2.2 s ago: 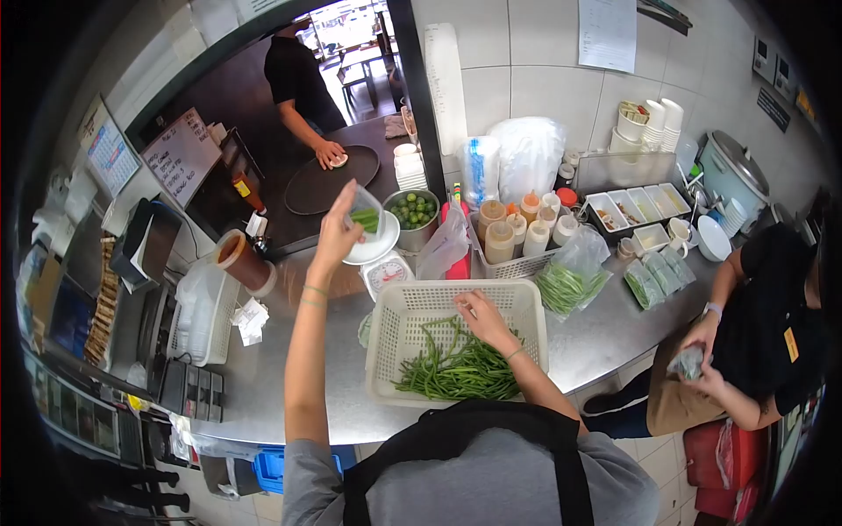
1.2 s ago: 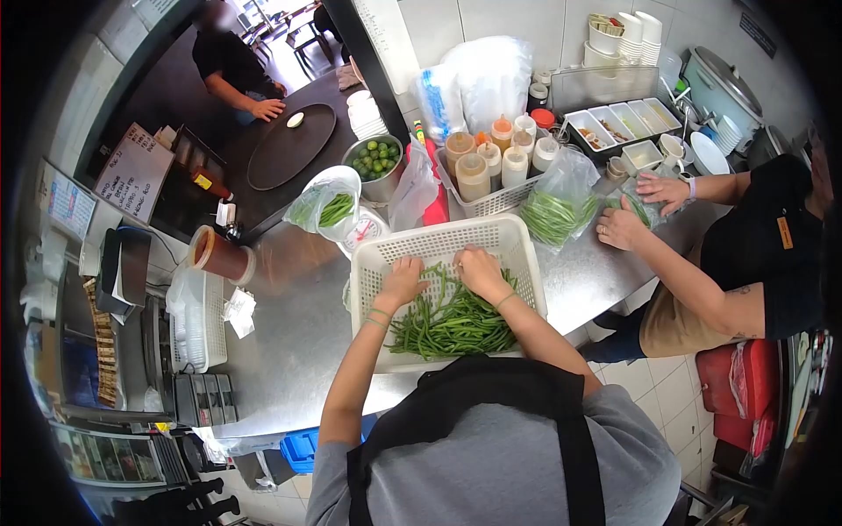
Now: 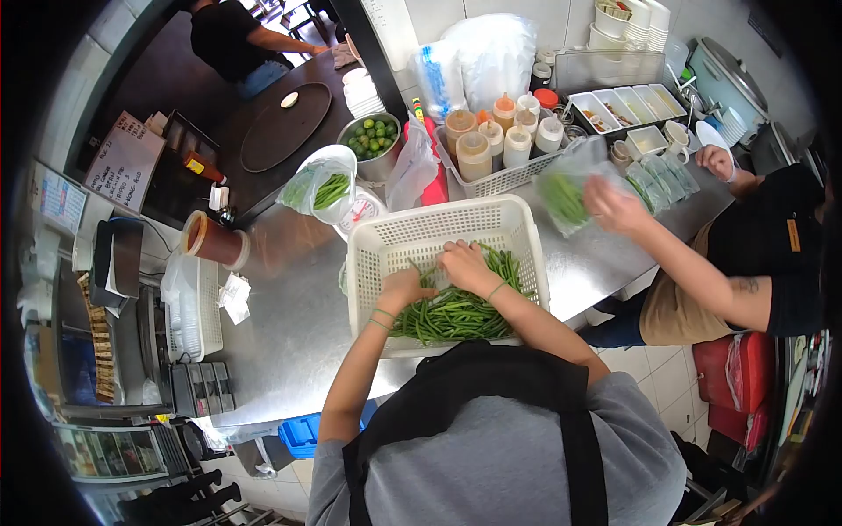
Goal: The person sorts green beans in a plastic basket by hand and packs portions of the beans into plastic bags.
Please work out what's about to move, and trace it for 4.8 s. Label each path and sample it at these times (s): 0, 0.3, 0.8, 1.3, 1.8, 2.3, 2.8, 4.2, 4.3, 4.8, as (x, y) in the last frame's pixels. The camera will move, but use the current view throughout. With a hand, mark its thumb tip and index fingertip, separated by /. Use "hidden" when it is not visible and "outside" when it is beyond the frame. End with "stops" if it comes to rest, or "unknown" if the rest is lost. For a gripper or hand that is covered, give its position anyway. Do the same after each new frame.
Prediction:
small handful of green beans: hidden hidden hidden hidden hidden hidden (430, 259) (449, 248) (448, 248) (443, 254)
left hand: (429, 292)/(414, 286) (421, 288)/(413, 283) (405, 256)/(400, 259) (400, 250)/(398, 253) (414, 288)/(412, 279) (410, 301)/(408, 295) (408, 284)/(402, 278) (402, 295)/(399, 292) (400, 312)/(398, 306) (400, 319)/(403, 314)
right hand: (449, 268)/(445, 268) (455, 263)/(448, 264) (445, 277)/(443, 278) (438, 281)/(437, 281) (449, 283)/(448, 282) (433, 279)/(431, 277) (424, 255)/(424, 255) (448, 225)/(438, 237) (446, 226)/(436, 238) (439, 231)/(426, 243)

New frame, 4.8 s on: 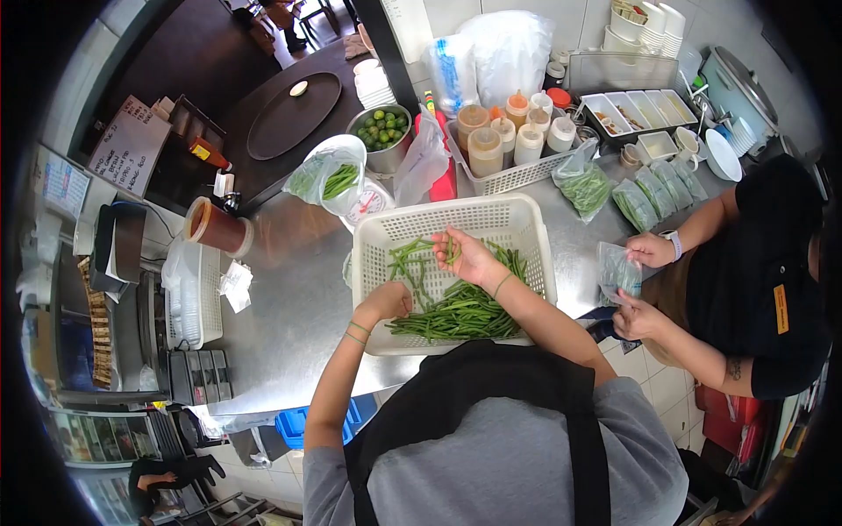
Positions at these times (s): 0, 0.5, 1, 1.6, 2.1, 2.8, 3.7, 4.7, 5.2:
clear plastic bag of green beans: (325, 180) (325, 180) (325, 180) (324, 176) (391, 247) (366, 223) (314, 187) (330, 176) (330, 176)
small handful of green beans: (450, 250) (442, 261) (439, 263) (441, 256) (369, 201) hidden hidden hidden hidden
left hand: (403, 314)/(407, 308) (408, 274)/(402, 268) (413, 263)/(406, 261) (325, 187)/(317, 157) (376, 255)/(365, 192) (329, 246)/(334, 178) (360, 251)/(355, 229) (394, 274)/(397, 260) (402, 255)/(406, 241)
right hand: (448, 227)/(433, 238) (439, 236)/(424, 249) (435, 240)/(419, 252) (437, 236)/(427, 248) (359, 212)/(364, 220) (373, 235)/(362, 232) (438, 324)/(417, 300) (419, 280)/(421, 284) (422, 259)/(425, 269)

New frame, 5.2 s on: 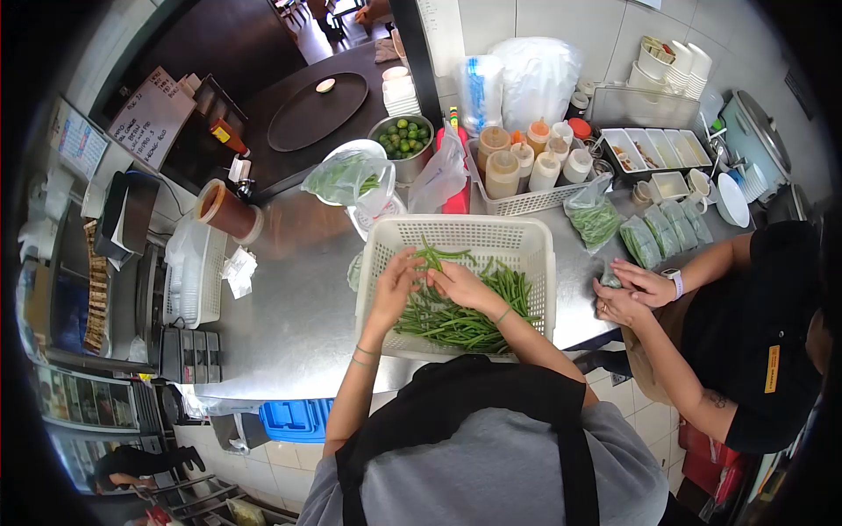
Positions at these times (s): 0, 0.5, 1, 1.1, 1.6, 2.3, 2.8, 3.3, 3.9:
left hand: (411, 266)/(416, 252) (430, 269)/(438, 257) (413, 262)/(413, 248) (409, 261)/(410, 253) (399, 263)/(402, 256) (407, 305)/(418, 291) (401, 276)/(402, 278) (397, 276)/(402, 270) (380, 234)/(381, 209)
right hand: (429, 272)/(431, 282) (426, 273)/(424, 285) (443, 251)/(444, 259) (466, 247)/(467, 248) (483, 245)/(481, 244) (459, 270)/(457, 256) (429, 313)/(427, 316) (420, 302)/(421, 300) (403, 315)/(403, 315)

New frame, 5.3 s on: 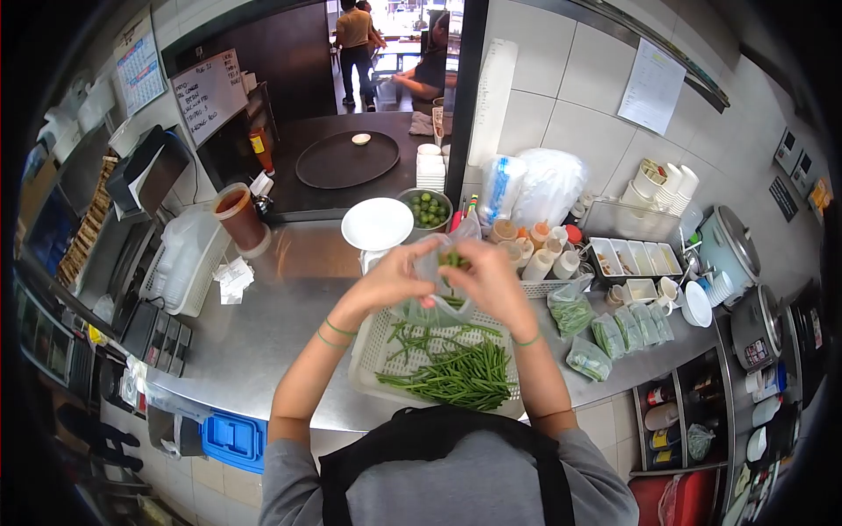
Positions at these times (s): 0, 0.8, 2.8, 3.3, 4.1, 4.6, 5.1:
clear plastic bag of green beans: (443, 283) (385, 202) (375, 230) stops
pile of loose green beans: (455, 373) (455, 373) (455, 373) (455, 373) (461, 367) (455, 365) (428, 360)
left hand: (434, 289)/(444, 244) (382, 209)/(386, 170) unknown
right hand: (448, 274)/(452, 262) (498, 275)/(495, 272) unknown

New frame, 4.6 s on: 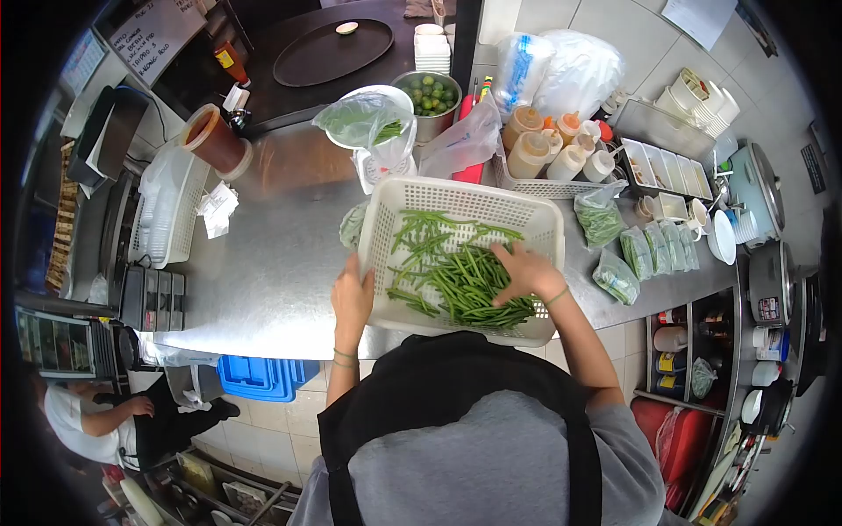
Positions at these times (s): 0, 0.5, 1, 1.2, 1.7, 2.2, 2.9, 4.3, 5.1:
pile of loose green beans: (471, 281) (439, 276) (441, 270) (448, 269) (442, 273) (444, 274) (453, 275) (447, 264) (453, 262)
left hand: (370, 272)/(357, 255) (371, 280)/(360, 264) (370, 282)/(360, 264) (370, 282)/(360, 264) (370, 281)/(360, 264) (371, 282)/(359, 264) (450, 305)/(470, 267) (450, 282)/(468, 252) (426, 276)/(441, 247)
right hand: (496, 303)/(491, 245) (447, 296)/(438, 252) (461, 275)/(477, 246) (432, 296)/(436, 258) (486, 275)/(490, 260) (471, 241)/(474, 239) (504, 242)/(492, 229) (479, 284)/(488, 269) (470, 309)/(473, 296)

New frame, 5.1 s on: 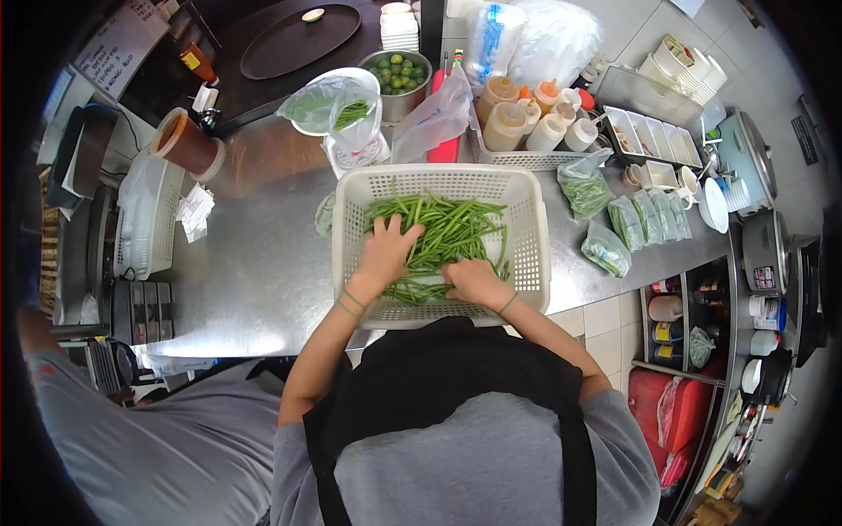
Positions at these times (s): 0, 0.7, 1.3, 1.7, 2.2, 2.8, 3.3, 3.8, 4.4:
pile of loose green beans: (434, 243) (426, 245) (434, 252) (434, 252) (437, 255) (434, 256) (433, 259) (437, 260) (439, 265)
left hand: (405, 261)/(418, 228) (370, 228)/(382, 207) (397, 258)/(409, 240) (417, 242)/(417, 217) (422, 263)/(431, 254) (398, 229)/(400, 209) (390, 213)/(388, 213) (419, 230)/(417, 227) (438, 229)/(429, 222)
right hand: (454, 291)/(456, 277) (439, 239)/(427, 231) (463, 245)/(459, 231) (454, 262)/(451, 243) (450, 229)/(451, 220) (481, 263)/(477, 251) (444, 215)/(437, 210) (435, 259)/(445, 256) (493, 184)/(479, 196)

